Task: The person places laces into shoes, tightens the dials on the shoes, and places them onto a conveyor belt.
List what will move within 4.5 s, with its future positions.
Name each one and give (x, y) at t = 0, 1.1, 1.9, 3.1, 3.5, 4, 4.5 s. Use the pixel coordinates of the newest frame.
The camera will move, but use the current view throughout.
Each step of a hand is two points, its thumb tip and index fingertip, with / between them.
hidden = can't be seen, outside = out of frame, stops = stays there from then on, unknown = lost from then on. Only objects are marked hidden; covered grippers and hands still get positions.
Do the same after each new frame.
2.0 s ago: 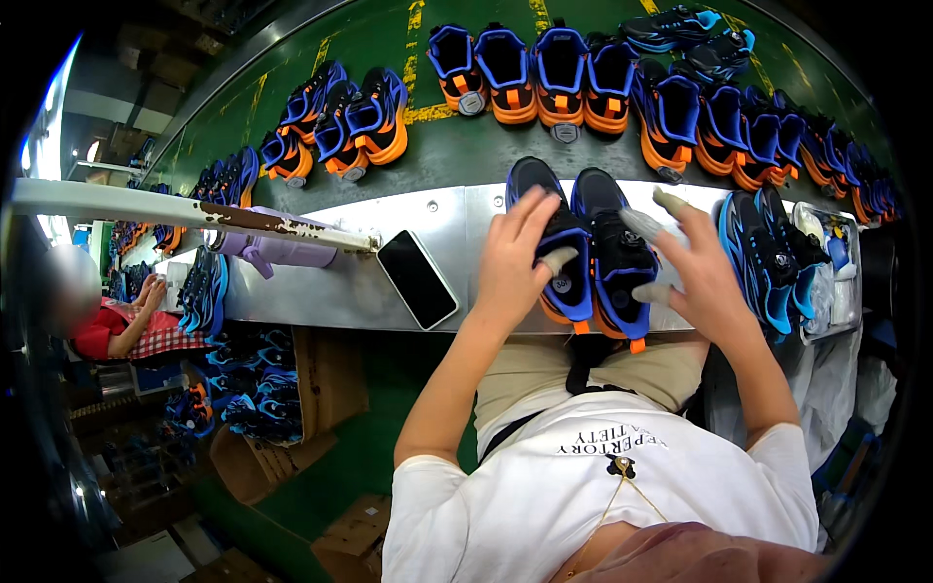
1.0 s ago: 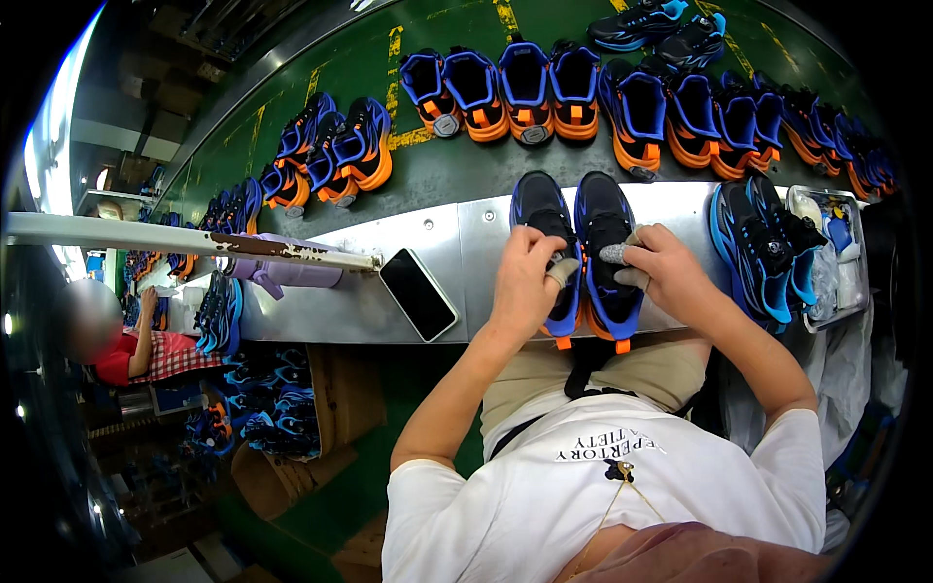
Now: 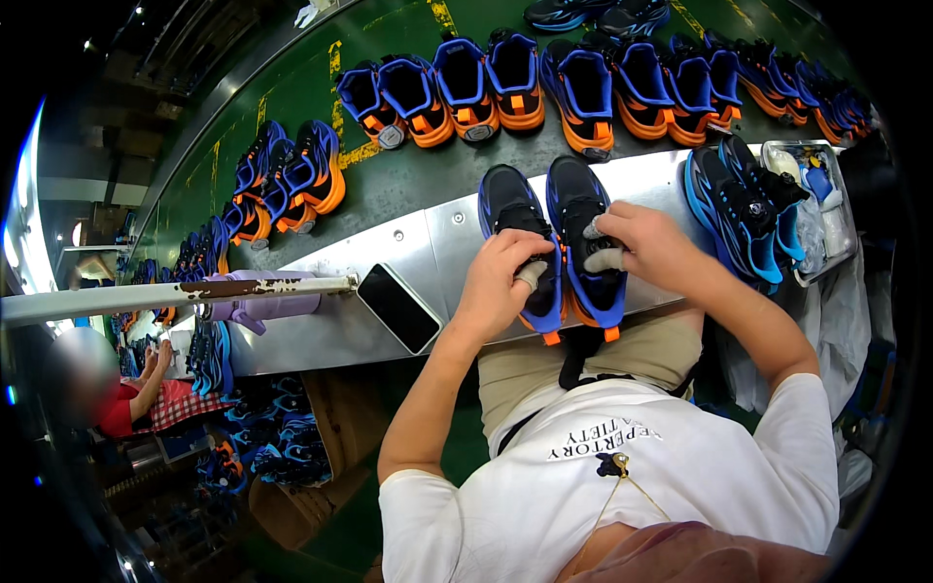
black, blue and orange sneaker: (522, 248) (559, 237) (559, 237) (559, 237) (559, 237) (559, 237) (579, 247)
black, blue and orange sneaker: (588, 243) (600, 234) (604, 231) (640, 227) (631, 227) (641, 227) (650, 234)
left hand: (541, 268)/(547, 251) (616, 277)/(628, 267) (627, 277)/(638, 266) (638, 273)/(644, 259) (647, 268)/(653, 259) (656, 283)/(655, 285) (593, 254)/(594, 225)
right hand: (600, 269)/(596, 238) (617, 258)/(610, 233) (625, 257)/(621, 232) (639, 257)/(632, 240) (648, 254)/(638, 222) (648, 243)/(640, 208) (527, 197)/(520, 170)

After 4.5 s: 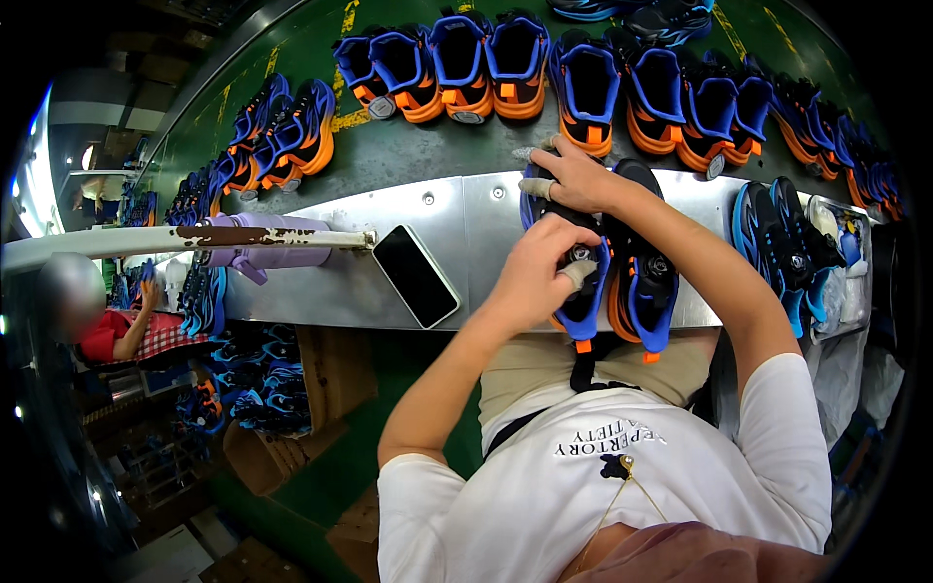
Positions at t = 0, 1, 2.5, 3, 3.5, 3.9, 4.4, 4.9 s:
black, blue and orange sneaker: (569, 255) (579, 253) (596, 216) (593, 86) stops
black, blue and orange sneaker: (643, 262) (643, 262) (662, 237) (653, 100) stops
black, blue and orange sneaker: (364, 74) (364, 74) (364, 74) (364, 74) (355, 71) (346, 99) (535, 211) (574, 271)
black, blue and orange sneaker: (407, 74) (407, 74) (407, 74) (407, 74) (407, 79) (411, 83) (621, 235) (639, 268)
black, blue and orange sneaker: (462, 66) (462, 66) (462, 66) (462, 66) (468, 108) (648, 275) (717, 245) (731, 239)
black, blue and orange sneaker: (519, 66) (519, 66) (519, 66) (519, 66) (528, 103) (709, 236) (767, 236) (773, 238)
black, blue and orange sneaker: (586, 90) (586, 90) (685, 89) (715, 93) stops
left hand: (581, 267)/(589, 237) (594, 264)/(595, 220) (641, 312)/(655, 290) (448, 72)/(446, 47) (391, 84)/(363, 72) (382, 91)/(357, 73) (571, 251)/(566, 212) (582, 277)/(572, 248)
right hand: (527, 187)/(526, 155) (540, 183)/(537, 158) (704, 130)/(697, 119) (592, 90)/(581, 60) (494, 141)/(504, 128) (725, 328)/(718, 313) (777, 321)/(771, 294) (652, 264)/(633, 239)

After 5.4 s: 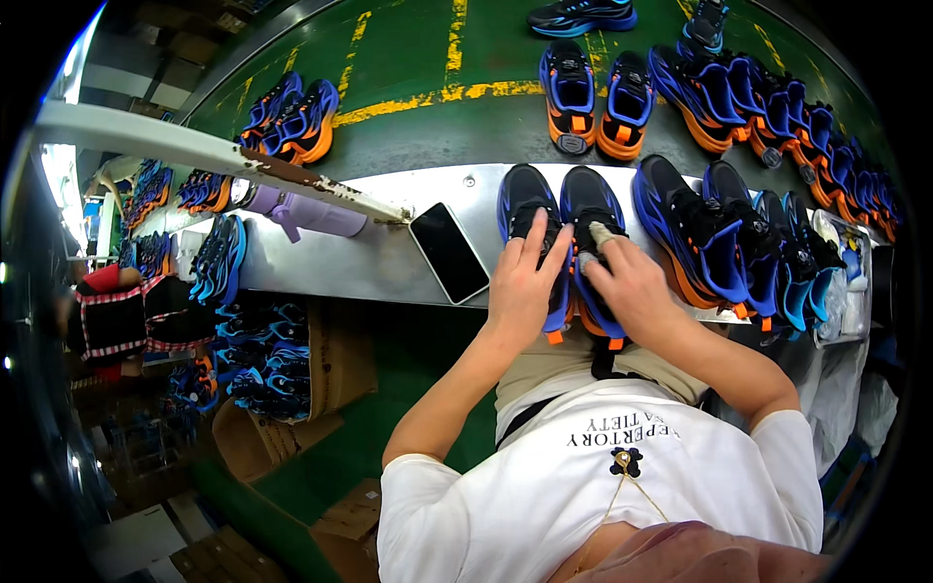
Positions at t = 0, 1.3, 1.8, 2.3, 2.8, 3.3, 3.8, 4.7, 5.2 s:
left hand: (546, 274)/(559, 246) (563, 260)/(568, 246) (565, 259)/(564, 230) (604, 305)/(606, 291) (617, 288)/(632, 282) (617, 293)/(631, 286) (618, 290)/(631, 285) (620, 287)/(633, 280) (567, 252)/(564, 233)
right hand: (602, 282)/(592, 264) (616, 279)/(611, 248) (618, 279)/(612, 250) (625, 274)/(620, 240) (620, 274)/(616, 243) (624, 282)/(621, 251) (620, 267)/(621, 235) (625, 272)/(626, 245) (577, 222)/(573, 190)

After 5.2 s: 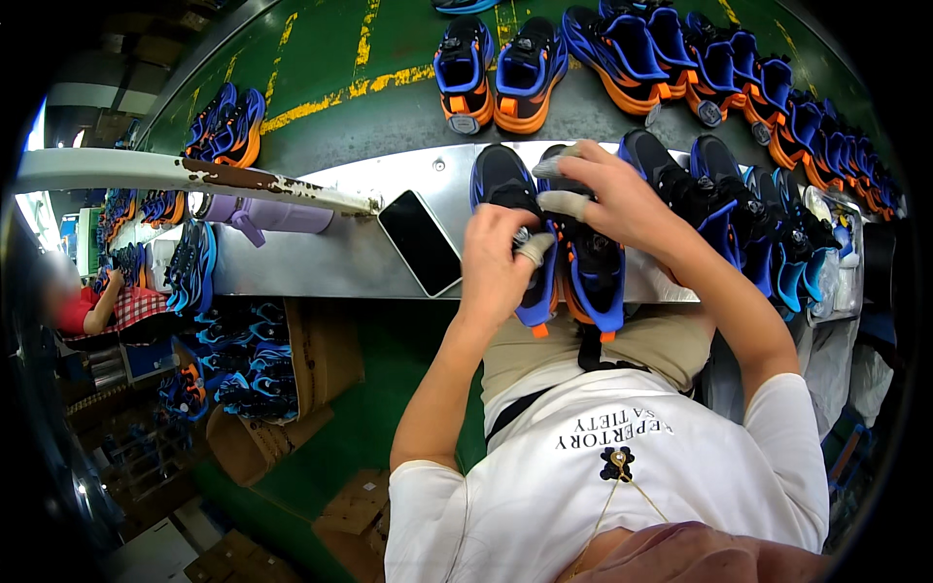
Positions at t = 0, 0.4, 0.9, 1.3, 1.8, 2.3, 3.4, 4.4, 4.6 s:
black, blue and orange sneaker: (513, 233) (521, 242) (518, 240) (519, 239) (518, 241) (515, 239) (513, 227) (321, 96) (320, 102)
black, blue and orange sneaker: (586, 245) (589, 241) (589, 241) (589, 241) (589, 241) (589, 241) (583, 234) (365, 75) (356, 73)
black, blue and orange sneaker: (615, 61) (615, 61) (615, 61) (615, 61) (615, 61) (615, 61) (568, 53) (564, 37) (554, 65)
black, blue and orange sneaker: (666, 52) (666, 52) (666, 52) (666, 52) (666, 52) (666, 52) (622, 39) (620, 35) (621, 66)
left hand: (542, 240)/(538, 221) (540, 258)/(536, 218) (543, 262)/(530, 223) (539, 259)/(533, 220) (552, 253)/(526, 230) (558, 246)/(522, 226) (581, 322)/(588, 293) (354, 91)/(358, 78) (404, 72)/(397, 53)
right hand: (552, 208)/(546, 174) (484, 191)/(476, 159) (491, 190)/(477, 162) (495, 188)/(480, 163) (490, 189)/(481, 162) (491, 189)/(482, 162) (584, 97)/(587, 63) (577, 51)/(603, 51) (580, 78)/(608, 75)

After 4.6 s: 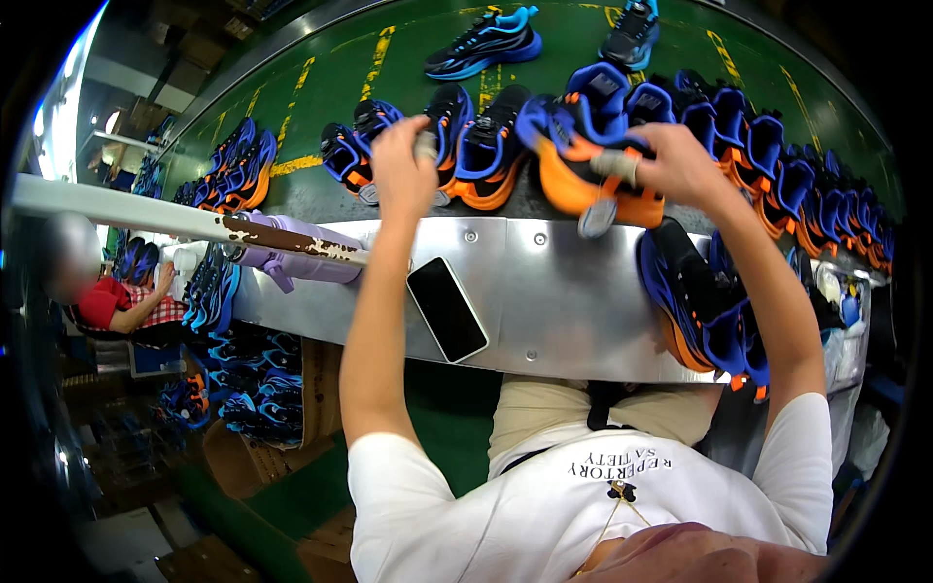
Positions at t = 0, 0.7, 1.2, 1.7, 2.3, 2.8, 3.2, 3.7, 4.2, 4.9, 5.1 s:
black, blue and orange sneaker: (574, 157) (554, 345) (565, 340) (574, 343) (576, 345) (585, 345) (588, 341) (580, 327) (580, 327) (581, 339) (578, 341)
black, blue and orange sneaker: (639, 163) (621, 329) (628, 328) (638, 333) (650, 340) (656, 338) (648, 327) (643, 320) stops
left hand: (431, 141)/(426, 120) (548, 343)/(560, 309) (573, 381)/(583, 350) (567, 347)/(568, 326) (562, 345)/(568, 322) (579, 354)/(580, 330) (588, 361)/(600, 331) (622, 390)/(630, 372) (639, 359)/(652, 350) (607, 352)/(605, 319) (597, 351)/(598, 318)
right hand: (599, 167)/(627, 160) (629, 315)/(619, 285) (618, 369)/(616, 337) (620, 349)/(606, 317) (620, 354)/(616, 322) (630, 360)/(625, 330) (631, 337)/(635, 313) (639, 351)/(644, 313) (643, 338)/(646, 310) (662, 298)/(665, 279) (658, 305)/(661, 294)

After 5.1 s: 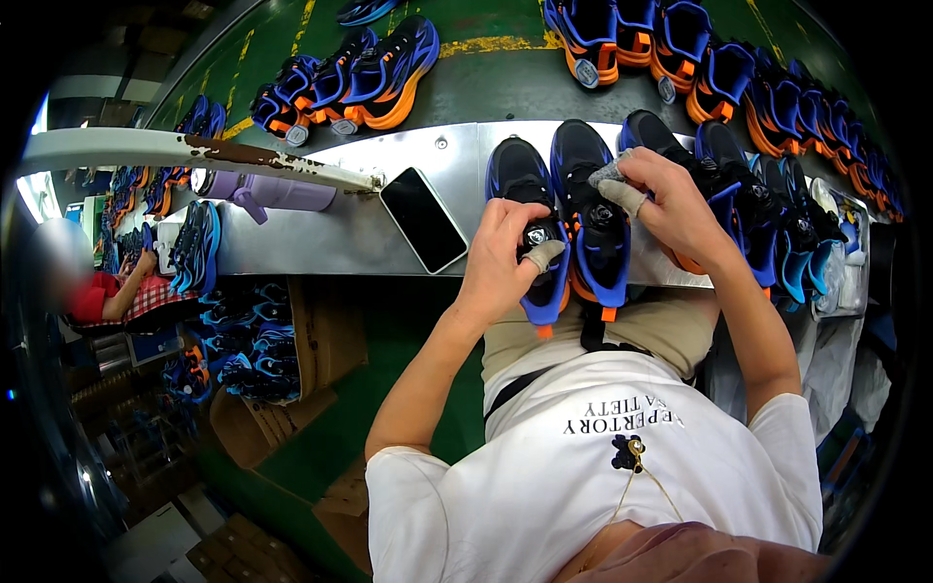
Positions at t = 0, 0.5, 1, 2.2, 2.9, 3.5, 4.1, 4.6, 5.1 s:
black, blue and orange sneaker: (528, 233) (524, 230) (521, 231) (406, 45) (402, 58) stops
black, blue and orange sneaker: (593, 216) (593, 216) (593, 216) (473, 34) (457, 34) stops
black, blue and orange sneaker: (585, 39) (585, 39) (585, 39) (585, 39) (536, 128) (537, 212) (545, 215) stops
black, blue and orange sneaker: (634, 31) (634, 31) (634, 31) (634, 31) (610, 99) (605, 211) (614, 217) stops
left hand: (551, 245)/(548, 211) (552, 253)/(554, 210) (546, 246)/(536, 208) (468, 53)/(456, 34) (563, 152)/(549, 136) (540, 219)/(519, 187) (560, 249)/(578, 231) (577, 237)/(581, 214) (576, 235)/(575, 208)
right hand: (606, 191)/(610, 182) (605, 188)/(611, 181) (593, 195)/(596, 187) (648, 79)/(648, 70) (620, 98)/(600, 76) (637, 214)/(613, 163) (655, 244)/(635, 223) (636, 234)/(633, 214) (651, 239)/(648, 212)

